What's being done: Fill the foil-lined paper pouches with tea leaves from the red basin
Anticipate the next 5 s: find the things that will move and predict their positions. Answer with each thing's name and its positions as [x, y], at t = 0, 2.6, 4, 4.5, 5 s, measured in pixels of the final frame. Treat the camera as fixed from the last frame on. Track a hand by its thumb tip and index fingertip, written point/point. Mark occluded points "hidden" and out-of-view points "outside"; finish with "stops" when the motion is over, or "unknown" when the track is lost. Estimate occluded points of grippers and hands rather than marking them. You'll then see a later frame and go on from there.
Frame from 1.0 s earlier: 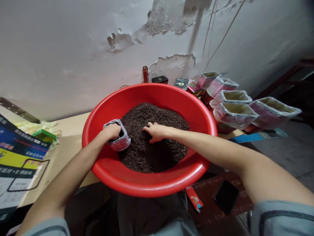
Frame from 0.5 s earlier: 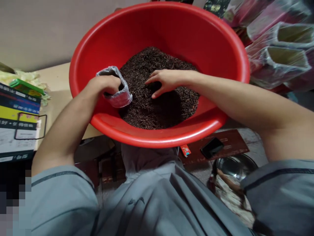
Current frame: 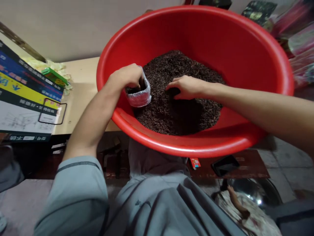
right hand: [172, 98]/[165, 91] [166, 86]/[167, 79] [138, 60]/[140, 54] [126, 61]/[128, 66] [165, 102]/[168, 86]

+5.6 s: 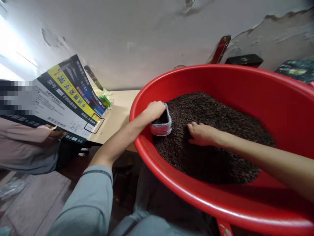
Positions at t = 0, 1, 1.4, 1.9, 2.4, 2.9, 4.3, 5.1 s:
left hand: [159, 113]/[162, 114] [157, 122]/[162, 118] [159, 123]/[162, 118] [157, 124]/[163, 119] [156, 100]/[161, 99] [153, 98]/[158, 97] [159, 116]/[162, 112] [153, 95]/[153, 97]
right hand: [189, 140]/[189, 130] [188, 141]/[187, 130] [189, 140]/[187, 129] [188, 138]/[187, 130] [178, 108]/[179, 106] [162, 102]/[158, 95] [203, 140]/[189, 135] [160, 113]/[154, 112]

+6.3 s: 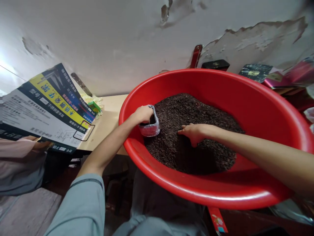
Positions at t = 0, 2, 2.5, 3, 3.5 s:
left hand: [148, 121]/[150, 118] [150, 122]/[153, 119] [147, 118]/[149, 116] [147, 113]/[149, 113] [144, 104]/[146, 103]
right hand: [195, 147]/[176, 134] [190, 145]/[185, 125] [199, 156]/[180, 132] unknown

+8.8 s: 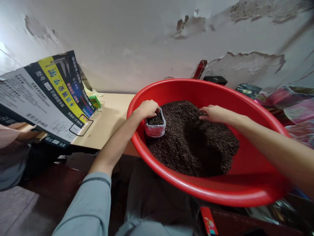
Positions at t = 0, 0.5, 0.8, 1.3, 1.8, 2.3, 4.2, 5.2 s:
left hand: [154, 116]/[158, 115] [153, 112]/[155, 111] [150, 110]/[154, 111] [151, 112]/[157, 113] [156, 122]/[160, 122] [142, 109]/[149, 107] [153, 114]/[155, 114] [150, 114]/[153, 112]
right hand: [198, 117]/[197, 112] [207, 134]/[203, 132] unknown

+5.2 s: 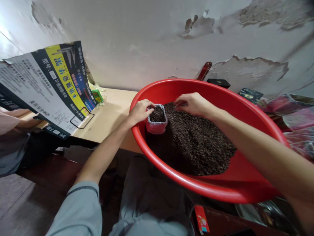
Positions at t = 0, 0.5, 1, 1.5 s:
left hand: [153, 110]/[156, 109] [157, 115]/[160, 116] [155, 123]/[158, 117] [155, 127]/[157, 118]
right hand: [175, 109]/[173, 106] [211, 136]/[209, 131] [203, 146]/[197, 133] [206, 140]/[199, 138]

